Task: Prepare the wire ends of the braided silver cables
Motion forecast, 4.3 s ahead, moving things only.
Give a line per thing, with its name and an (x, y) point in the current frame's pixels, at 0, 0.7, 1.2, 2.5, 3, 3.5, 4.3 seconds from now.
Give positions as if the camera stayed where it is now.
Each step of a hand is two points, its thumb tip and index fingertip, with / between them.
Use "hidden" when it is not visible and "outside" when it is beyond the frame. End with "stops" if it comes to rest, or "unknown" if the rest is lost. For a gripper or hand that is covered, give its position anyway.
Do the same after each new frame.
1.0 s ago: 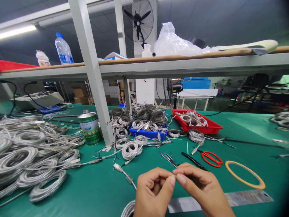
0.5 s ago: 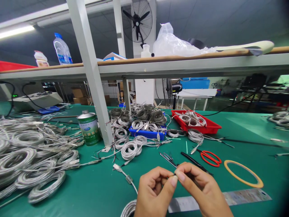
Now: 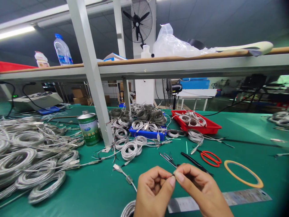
coiled braided silver cable: (130, 209) (130, 209) (130, 208) (134, 202) (131, 206) (126, 211) (126, 210)
red-handled scissors: (208, 157) (208, 157) (208, 157) (206, 155) (213, 162) (193, 179) (186, 188)
left hand: (176, 177)/(175, 186) (177, 177)/(174, 185) (179, 179)/(175, 180) (182, 180)/(179, 191) (178, 177)/(178, 186) (172, 170)/(173, 178) (170, 168)/(171, 174)
right hand: (176, 173)/(175, 181) (176, 174)/(175, 178) (177, 170)/(179, 180) (207, 153)/(203, 151) (218, 164)/(219, 169) (182, 171)/(185, 172) (170, 193)/(189, 196)

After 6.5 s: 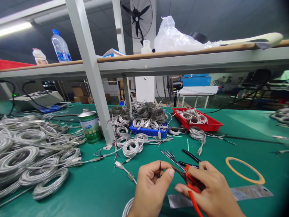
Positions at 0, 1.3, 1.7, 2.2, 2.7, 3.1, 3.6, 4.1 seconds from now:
coiled braided silver cable: (129, 206) (129, 206) (129, 207) (130, 208) (129, 209) (128, 211) (150, 216) outside
red-handled scissors: (190, 184) (219, 159) stops
left hand: (174, 169)/(176, 175) (174, 166)/(174, 172) (179, 170)/(177, 181) (185, 174)/(179, 171) (175, 168)/(177, 173) (174, 165)/(175, 170) (175, 165)/(179, 175) (176, 168)/(176, 173)
right hand: (176, 185)/(195, 190) (218, 156)/(220, 159) (179, 172)/(173, 169) (185, 162)/(182, 165) (177, 166)/(171, 162) (168, 174)/(166, 183) (167, 184)/(164, 193) (166, 192)/(165, 204)

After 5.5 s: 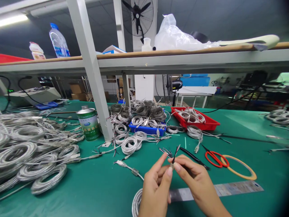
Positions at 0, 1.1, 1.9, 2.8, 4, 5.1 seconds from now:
coiled braided silver cable: (137, 203) (138, 197) (137, 196) (136, 195) (125, 203) (126, 202)
slim metal hand tool: (165, 153) (165, 153) (165, 153) (165, 153) (180, 153) (174, 180)
left hand: (174, 167)/(173, 159) (175, 183)/(179, 187) (176, 185)/(178, 194) (180, 199)/(178, 201) (168, 183)/(167, 177) (167, 179)/(169, 177)
right hand: (173, 166)/(169, 164) (180, 173)/(176, 185) (177, 173)/(178, 185) (202, 161)/(188, 161) (187, 159)/(181, 155) (179, 193)/(172, 185)

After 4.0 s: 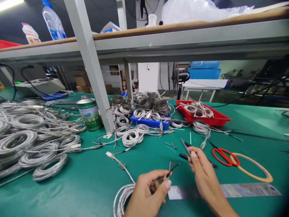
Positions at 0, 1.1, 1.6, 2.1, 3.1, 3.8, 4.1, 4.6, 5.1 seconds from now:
slim metal hand tool: (187, 150) (179, 181) (179, 183) stops
left hand: (171, 181)/(170, 173) (170, 177)/(172, 174) (170, 179)/(176, 175) (170, 179)/(175, 174) (170, 179)/(174, 177) stops
right hand: (193, 155)/(186, 151) (182, 192)/(175, 183) (183, 192)/(177, 182) (182, 191)/(175, 181) stops

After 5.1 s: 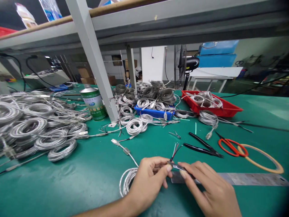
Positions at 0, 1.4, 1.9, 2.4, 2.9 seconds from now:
slim metal hand tool: (182, 169) (190, 173) stops
left hand: (173, 165)/(176, 164) (176, 168)/(179, 167) (175, 168)/(181, 168) (173, 164)/(181, 165) (174, 165)/(180, 169)
right hand: (185, 176)/(179, 166) (185, 173)/(181, 174) (181, 172)/(183, 184) (179, 168)/(178, 178) (177, 168)/(177, 178)

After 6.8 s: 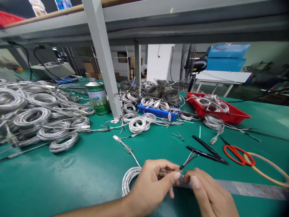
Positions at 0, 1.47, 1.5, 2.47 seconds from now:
slim metal hand tool: (186, 178) (204, 188) stops
right hand: (190, 180)/(186, 189) (187, 182)/(182, 181) stops

